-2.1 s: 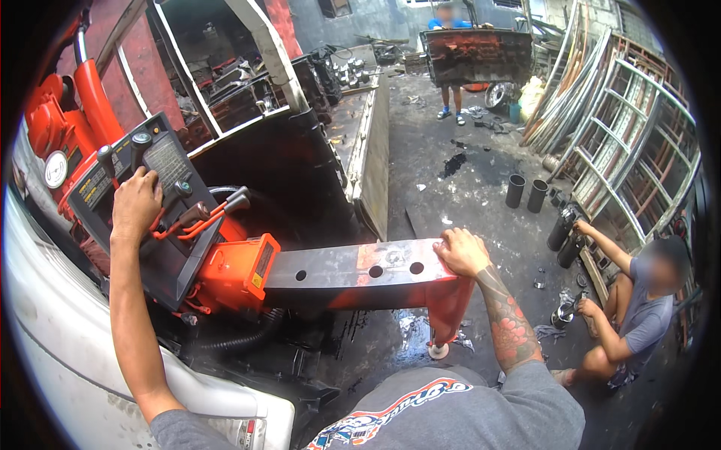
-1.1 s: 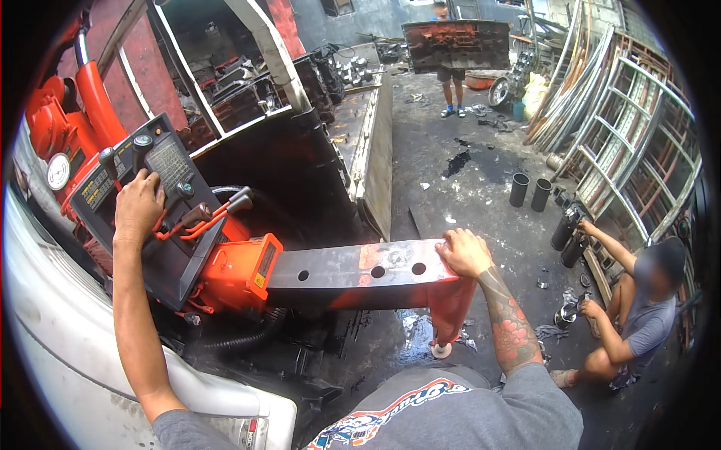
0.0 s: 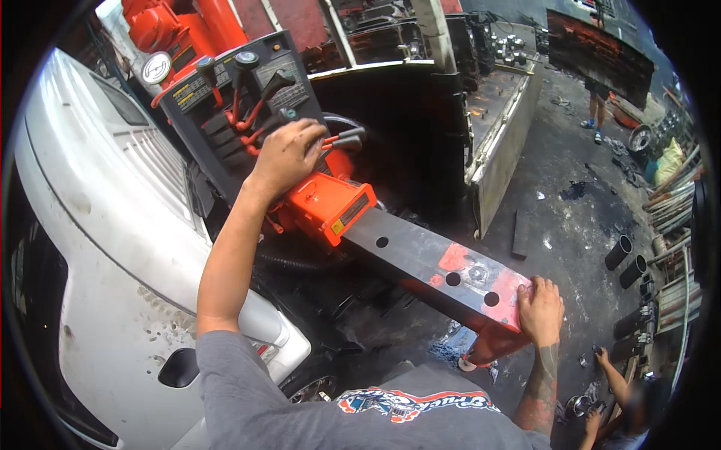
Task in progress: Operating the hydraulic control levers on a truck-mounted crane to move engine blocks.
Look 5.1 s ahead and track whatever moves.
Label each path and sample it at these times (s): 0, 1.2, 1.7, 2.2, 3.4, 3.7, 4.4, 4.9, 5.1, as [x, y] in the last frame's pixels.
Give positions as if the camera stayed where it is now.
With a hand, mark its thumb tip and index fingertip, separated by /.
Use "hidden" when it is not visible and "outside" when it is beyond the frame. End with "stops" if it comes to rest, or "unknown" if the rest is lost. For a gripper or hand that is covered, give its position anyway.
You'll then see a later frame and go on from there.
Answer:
large black-knob lever with silver cap: [244, 64] [244, 64] [244, 64] [244, 64] [244, 64] [244, 64] [244, 64] [244, 64] [261, 51]
brown-knob control lever: [300, 143] [318, 123] [318, 124] [318, 124] [310, 137] [310, 137] hidden hidden hidden
black lever with teal cap: [286, 115] [286, 115] [286, 115] [286, 115] [286, 115] [286, 115] [318, 107] [329, 93] hidden
left hand: [316, 141]/[318, 131] [330, 117]/[324, 118] [330, 117]/[323, 118] [331, 117]/[324, 118] [324, 130]/[320, 128] [326, 131]/[323, 127] [350, 113]/[343, 108] [351, 92]/[343, 86] [296, 49]/[290, 48]

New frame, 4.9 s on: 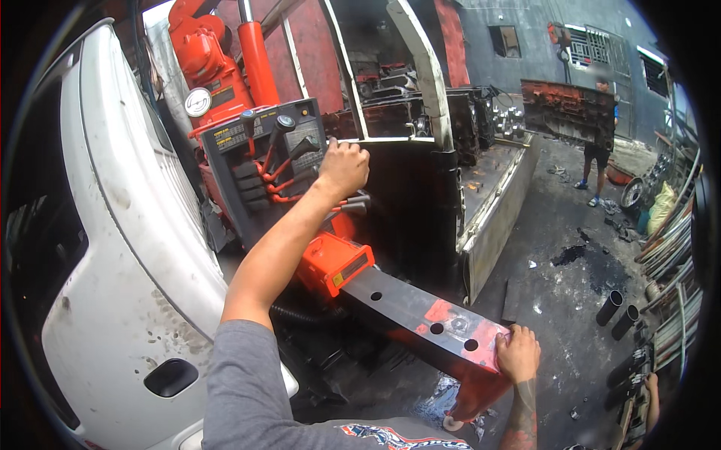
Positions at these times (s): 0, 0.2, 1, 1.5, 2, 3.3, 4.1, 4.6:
large black-knob lever with silver cap: [283, 126] [298, 117] [261, 137] [259, 137] [258, 136] [280, 126] stops
black lever with teal cap: [346, 162] hidden hidden hidden [315, 172] stops
left hand: [364, 163]/[357, 158] [324, 119]/[319, 117] [279, 140]/[273, 138] [274, 136]/[266, 135] [270, 133]/[263, 132] [349, 195]/[344, 189] [361, 180]/[353, 180] [359, 180]/[351, 180]

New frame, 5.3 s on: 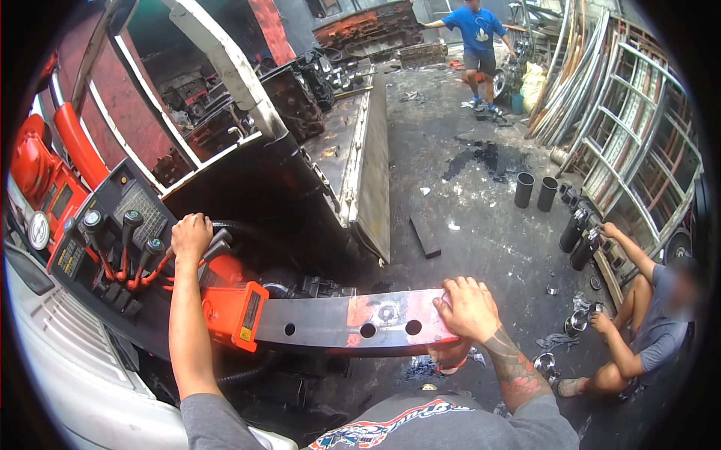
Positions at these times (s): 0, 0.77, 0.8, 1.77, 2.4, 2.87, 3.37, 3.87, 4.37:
large black-knob lever with silver cap: [94, 223] [94, 223] [94, 223] [94, 223] [89, 226] [78, 245] stops
brown-knob control lever: [194, 231] [194, 231] [195, 232] [196, 239] [173, 265] stops
left hand: [207, 219]/[200, 223] [207, 219]/[200, 223] [207, 219]/[199, 223] [208, 231]/[203, 236] [103, 207]/[94, 203] [88, 229]/[83, 221] stops

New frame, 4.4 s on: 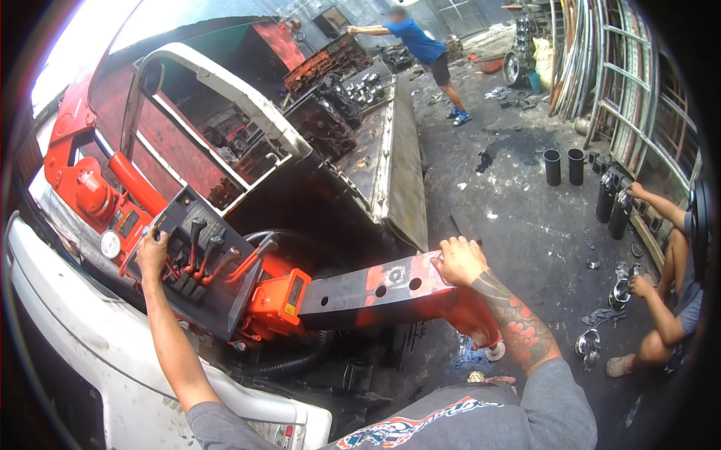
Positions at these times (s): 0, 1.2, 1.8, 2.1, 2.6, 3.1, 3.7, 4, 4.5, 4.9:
black-knob control lever: [197, 227] [197, 227] [197, 227] [197, 227] [202, 213] [209, 203] [209, 202] [211, 202] [212, 198] [213, 194]
large black-knob lever with silver cap: [153, 244] [153, 245] [166, 226] stops
left hand: [162, 234]/[156, 231] [163, 233]/[157, 231] [178, 213]/[168, 212] [236, 232]/[231, 231] [217, 210]/[213, 211] [222, 195]/[215, 201] [221, 198]/[216, 201] [221, 198]/[218, 199] [222, 193]/[219, 197] [224, 189]/[221, 191]
right hand: [434, 260]/[446, 247] [436, 259]/[448, 249] [444, 260]/[452, 244] [447, 262]/[453, 246] [447, 268]/[455, 252] [445, 271]/[452, 254] [445, 270]/[452, 254] [446, 271]/[453, 255] [449, 270]/[455, 254] [453, 263]/[456, 248]

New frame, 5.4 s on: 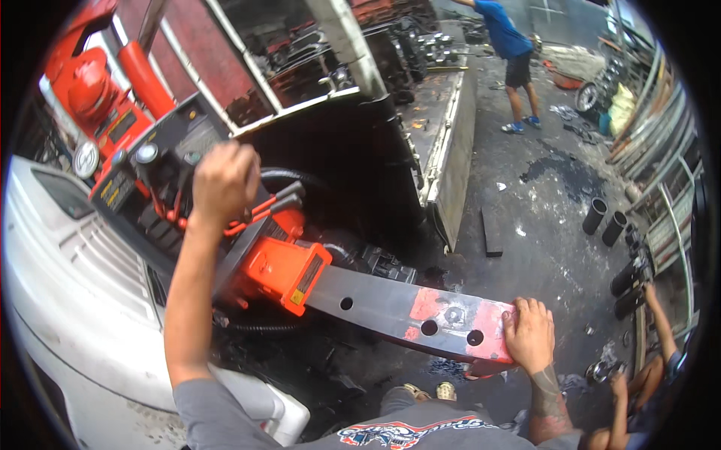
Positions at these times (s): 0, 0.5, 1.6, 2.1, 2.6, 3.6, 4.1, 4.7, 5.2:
black-knob control lever: [213, 134] [192, 165] [192, 165] [220, 131] [226, 125] [231, 119] [230, 118] [232, 114] [233, 113]
brown-knob control lever: [256, 197] [272, 184] [270, 206] [235, 218] stops
left hand: [252, 167]/[246, 165] [294, 180]/[286, 179] [295, 207]/[286, 202] [242, 123]/[233, 126] [244, 123]/[236, 120] [246, 119]/[243, 113] [246, 120]/[243, 114] [248, 117]/[242, 111] [250, 113]/[241, 107]

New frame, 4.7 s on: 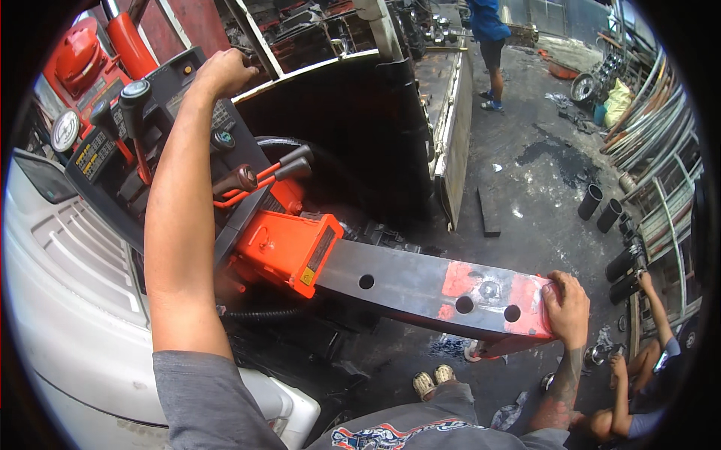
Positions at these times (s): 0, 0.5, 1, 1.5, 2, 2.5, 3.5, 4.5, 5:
left hand: [253, 71]/[245, 66] [256, 66]/[244, 61] [251, 70]/[246, 65] [257, 66]/[247, 66] [255, 72]/[248, 70] [253, 71]/[245, 74] [254, 66]/[247, 64] [252, 68]/[257, 55] [250, 69]/[257, 56]

